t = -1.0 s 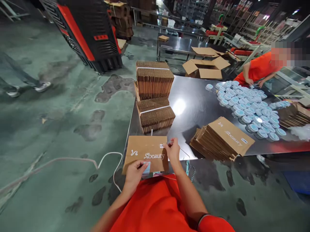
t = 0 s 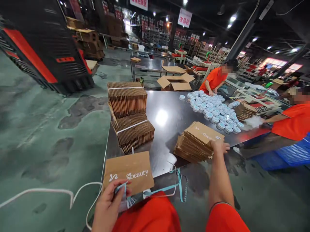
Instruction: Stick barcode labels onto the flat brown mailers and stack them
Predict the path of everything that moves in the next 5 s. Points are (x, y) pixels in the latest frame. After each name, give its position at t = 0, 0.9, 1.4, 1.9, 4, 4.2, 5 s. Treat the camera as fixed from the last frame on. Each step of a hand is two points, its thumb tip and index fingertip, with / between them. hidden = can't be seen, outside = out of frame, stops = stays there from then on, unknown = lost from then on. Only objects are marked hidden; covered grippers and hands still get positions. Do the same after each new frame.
flat brown mailer: (205, 133) (196, 135) (196, 135) (196, 135) hidden hidden hidden
flat brown mailer: (128, 174) (128, 174) (128, 174) (128, 174) (208, 131) (206, 134) (205, 135)
blue-backed barcode label strip: (122, 191) (126, 192) (130, 191) (126, 190) hidden (126, 192) (129, 193)
small white barcode label: (218, 137) (206, 138) (206, 138) (206, 138) hidden hidden hidden
small white barcode label: hidden (123, 186) (127, 183) (144, 159) (223, 134) (222, 135) (215, 138)
left hand: (127, 185)/(126, 182) (129, 186)/(132, 186) (132, 186)/(128, 199) (128, 180)/(122, 195) unknown
right hand: (214, 136)/(222, 135) (130, 181)/(129, 185) (131, 182)/(133, 186) (148, 158)/(148, 162) (216, 136)/(219, 135) (214, 138)/(219, 136) (134, 178)/(135, 180)

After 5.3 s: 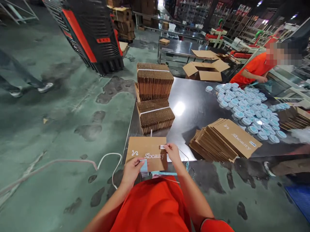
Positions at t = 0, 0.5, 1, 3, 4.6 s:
small white barcode label: (163, 147) (162, 146) (162, 147) (254, 145) (254, 145)
right hand: (166, 144)/(166, 148) (164, 145)/(164, 148) (162, 145)/(164, 149) (170, 155)/(168, 150) unknown

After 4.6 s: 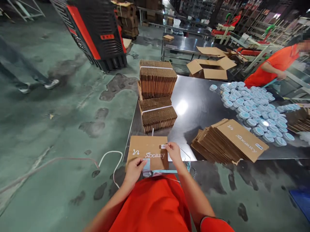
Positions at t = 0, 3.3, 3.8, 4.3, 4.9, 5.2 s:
flat brown mailer: (148, 153) hidden hidden (248, 128) stops
loose stack of brown mailers: (225, 143) hidden hidden (231, 135) stops
blue-backed barcode label strip: (146, 164) hidden hidden hidden (143, 178) (146, 185)

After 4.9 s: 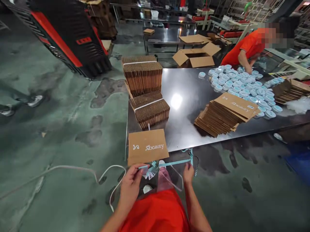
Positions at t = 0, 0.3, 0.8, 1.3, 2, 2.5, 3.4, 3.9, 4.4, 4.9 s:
flat brown mailer: (148, 146) (148, 146) (148, 146) (148, 146) (148, 146) (148, 146) (148, 146) (150, 142) (187, 129) (186, 128)
blue-backed barcode label strip: (147, 169) (148, 171) (154, 154) (156, 153) (155, 154) (154, 155) (155, 154) (146, 155) (154, 155) (157, 153)
small white barcode label: hidden hidden (152, 148) (154, 147) (163, 135) (161, 137) (161, 137) (164, 134) (197, 132) (195, 132)
left hand: (144, 168)/(146, 166) (144, 171)/(149, 168) (153, 150)/(154, 147) (153, 148)/(154, 150) (155, 149)/(155, 153) (154, 147)/(154, 151) (154, 148)/(154, 152) (142, 147)/(141, 150) (153, 150)/(156, 150) (155, 149)/(154, 146)
right hand: (186, 162)/(186, 162) (156, 167)/(154, 162) (157, 149)/(155, 149) (157, 147)/(156, 146) (165, 133)/(166, 137) (162, 135)/(163, 139) (165, 135)/(166, 135) (163, 139)/(167, 131) (186, 133)/(189, 131) (160, 147)/(159, 150)

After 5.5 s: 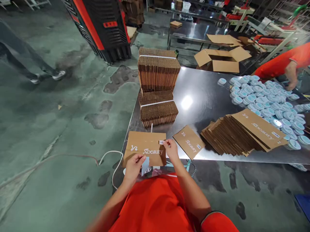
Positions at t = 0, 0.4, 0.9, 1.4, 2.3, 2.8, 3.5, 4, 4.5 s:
flat brown mailer: (145, 149) (145, 149) (145, 149) (156, 146) (189, 142) stops
blue-backed barcode label strip: (145, 165) (145, 164) (145, 163) (139, 162) (144, 163) (135, 173) outside hidden hidden
small white barcode label: (162, 142) (161, 143) (161, 143) (173, 142) (198, 146) stops
left hand: (147, 156)/(145, 159) (147, 155)/(146, 158) (147, 155)/(145, 159) (136, 151)/(137, 153) (141, 158)/(143, 159) (127, 172)/(130, 171) (98, 211)/(103, 190) (109, 231)/outside outside
right hand: (164, 142)/(164, 145) (163, 142)/(163, 146) (166, 141)/(167, 140) (174, 145)/(178, 141) (152, 154)/(148, 151) (137, 178)/(136, 167) outside outside outside/(129, 230)

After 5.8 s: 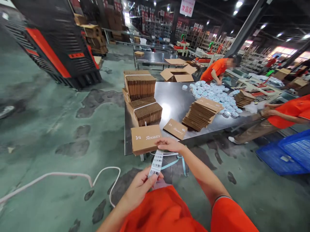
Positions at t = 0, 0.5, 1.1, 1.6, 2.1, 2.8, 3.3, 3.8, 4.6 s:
flat brown mailer: (147, 137) (147, 137) (147, 137) (147, 137) (147, 137) (147, 137) (147, 137) (147, 137) (176, 123)
blue-backed barcode label strip: (156, 164) (156, 163) (156, 141) (157, 134) (156, 139) (152, 140) (153, 138) (153, 137) (154, 132)
small white barcode label: hidden hidden (158, 130) (160, 123) (160, 120) (158, 125) (157, 124) (158, 123) (183, 122)
left hand: (158, 174)/(162, 179) (160, 164)/(155, 156) (157, 140)/(156, 144) (158, 133)/(158, 137) (156, 135)/(154, 142) (152, 133)/(151, 139) unknown
right hand: (156, 147)/(156, 146) (160, 160)/(157, 159) (159, 139)/(157, 138) (160, 131)/(158, 131) (161, 126)/(161, 129) (158, 128)/(159, 131) (156, 129)/(160, 130) unknown

